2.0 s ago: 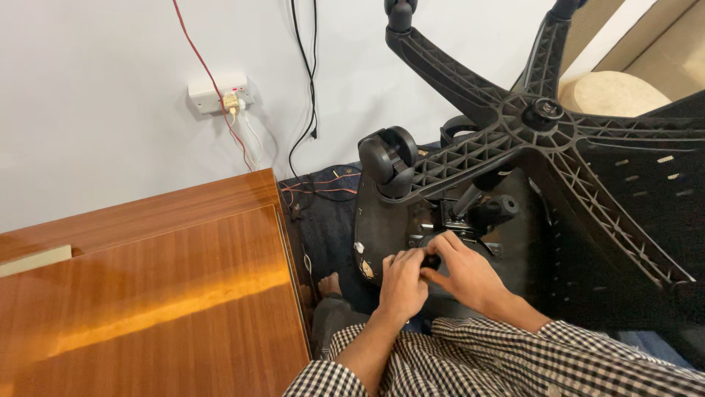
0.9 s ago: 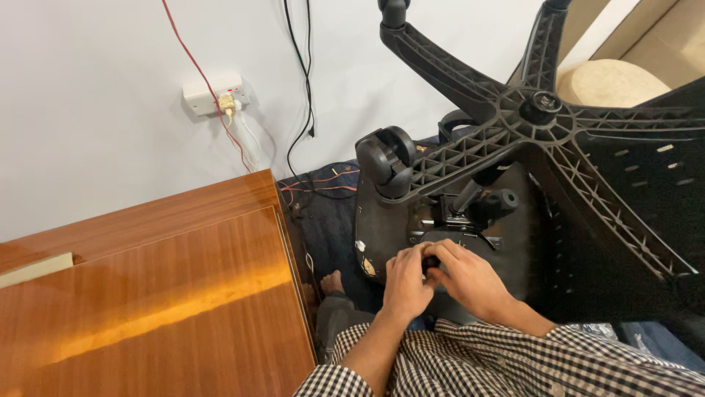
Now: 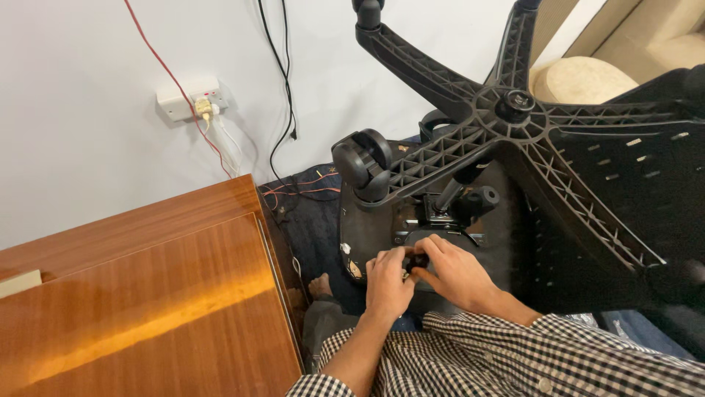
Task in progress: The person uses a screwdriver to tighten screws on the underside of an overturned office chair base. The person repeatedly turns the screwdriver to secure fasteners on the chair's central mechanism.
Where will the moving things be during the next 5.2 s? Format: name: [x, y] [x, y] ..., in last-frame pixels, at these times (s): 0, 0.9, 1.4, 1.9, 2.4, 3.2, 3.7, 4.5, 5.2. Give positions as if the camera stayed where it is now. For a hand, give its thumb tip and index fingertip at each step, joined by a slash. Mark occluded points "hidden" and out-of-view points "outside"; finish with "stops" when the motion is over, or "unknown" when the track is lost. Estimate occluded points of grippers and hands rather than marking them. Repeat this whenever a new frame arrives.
left hand: [416, 274]/[411, 255] [416, 271]/[412, 236] [418, 276]/[413, 251] [418, 277]/[415, 255] [409, 268]/[411, 242] [414, 267]/[418, 236] [413, 263]/[415, 227] [414, 264]/[414, 238] [423, 263]/[424, 241]

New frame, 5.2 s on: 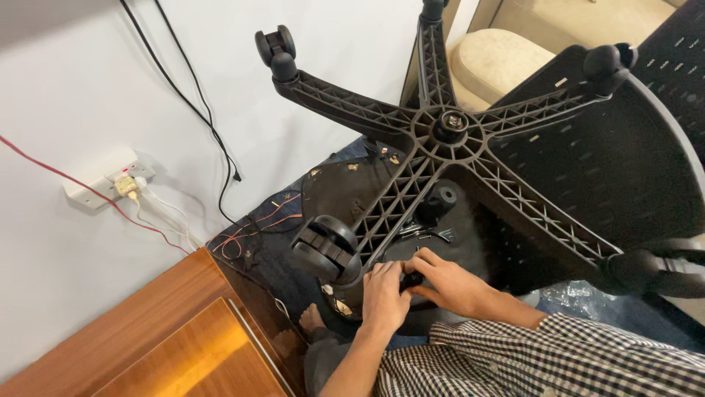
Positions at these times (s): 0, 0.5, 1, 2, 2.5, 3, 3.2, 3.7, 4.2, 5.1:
left hand: [412, 288]/[407, 267] [408, 286]/[401, 266] [410, 296]/[396, 272] [404, 300]/[392, 276] [399, 296]/[397, 273] [402, 293]/[395, 271] [399, 292]/[394, 271] [408, 297]/[398, 263] [395, 288]/[391, 258] [406, 290]/[403, 264]
right hand: [413, 295]/[410, 272] [412, 290]/[403, 270] [410, 293]/[400, 269] [409, 299]/[402, 277] [406, 302]/[399, 276] [405, 293]/[394, 272] [405, 293]/[391, 270] [409, 300]/[397, 277] [400, 298]/[393, 271] [409, 290]/[401, 269]

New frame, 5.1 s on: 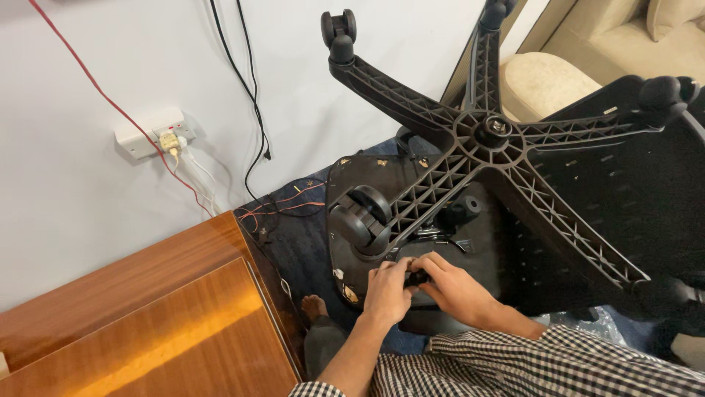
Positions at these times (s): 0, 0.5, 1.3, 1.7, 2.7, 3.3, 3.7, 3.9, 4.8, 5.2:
left hand: [414, 291]/[415, 265] [420, 294]/[418, 265] [412, 285]/[417, 263] [408, 290]/[415, 263] [407, 291]/[402, 264] [404, 294]/[401, 266] [411, 292]/[404, 265] [417, 295]/[412, 268] stops

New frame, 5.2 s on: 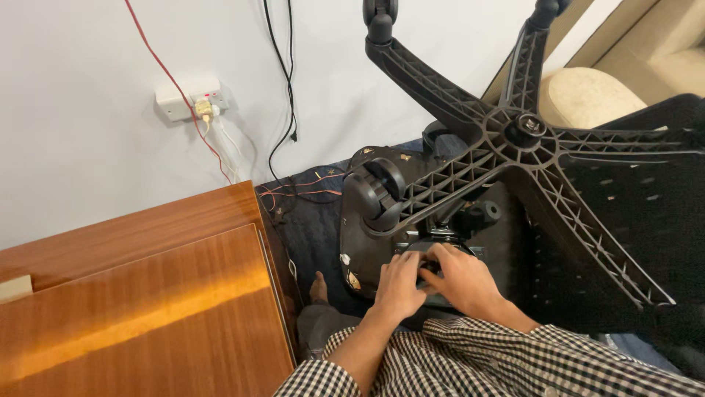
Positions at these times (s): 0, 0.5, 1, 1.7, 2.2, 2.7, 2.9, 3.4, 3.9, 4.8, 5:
black-handled screwdriver: [428, 267] [425, 271] [423, 273] [427, 273] [425, 277] [424, 279] [426, 276] [427, 280] [420, 279] stops
left hand: [422, 288]/[420, 261] [424, 284]/[422, 264] [417, 283]/[423, 259] [423, 288]/[424, 270] [415, 289]/[418, 260] [416, 292]/[420, 263] [415, 289]/[417, 275] [415, 288]/[419, 268] [410, 288]/[419, 262] stops
right hand: [423, 272]/[432, 259] [421, 276]/[426, 261] [423, 290]/[423, 264] [426, 279]/[439, 267] [420, 291]/[420, 261] [418, 292]/[418, 268] [419, 284]/[427, 266] [422, 292]/[424, 269] [416, 294]/[429, 266] [418, 290]/[418, 265] [415, 287]/[424, 263]

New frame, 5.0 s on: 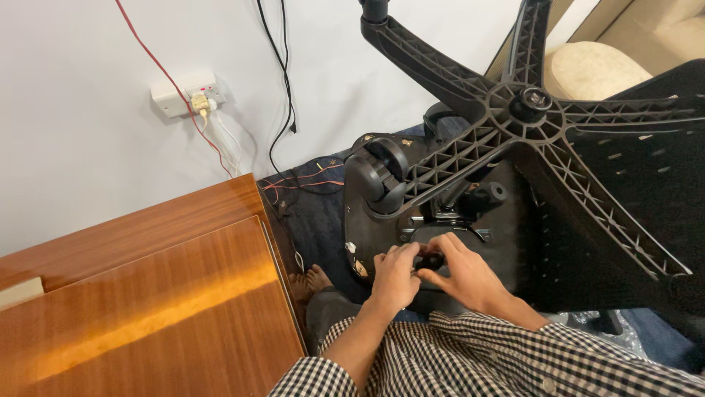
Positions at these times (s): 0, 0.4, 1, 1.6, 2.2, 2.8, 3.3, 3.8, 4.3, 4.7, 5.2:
black-handled screwdriver: [430, 261] [432, 260] [431, 255] [430, 261] [431, 263] [428, 265] [447, 268] [402, 252] [426, 246] [429, 251] [435, 258]
small metal screw: hidden hidden hidden hidden hidden hidden hidden [451, 256] [451, 256] [451, 256] [464, 276]
left hand: [417, 274]/[425, 249] [420, 274]/[426, 248] [427, 273]/[425, 242] [421, 273]/[422, 241] [428, 281]/[421, 251] [419, 278]/[426, 242] [438, 283]/[434, 266] [402, 271]/[397, 260] [426, 269]/[414, 254] [422, 271]/[415, 257] [426, 276]/[419, 262]
right hand: [422, 274]/[431, 249] [426, 270]/[437, 249] [428, 265]/[438, 247] [424, 277]/[427, 249] [426, 273]/[433, 254] [423, 280]/[427, 252] [447, 271]/[451, 254] [458, 293]/[459, 282] [451, 285]/[444, 265] [454, 288]/[452, 274] [471, 287]/[476, 283]

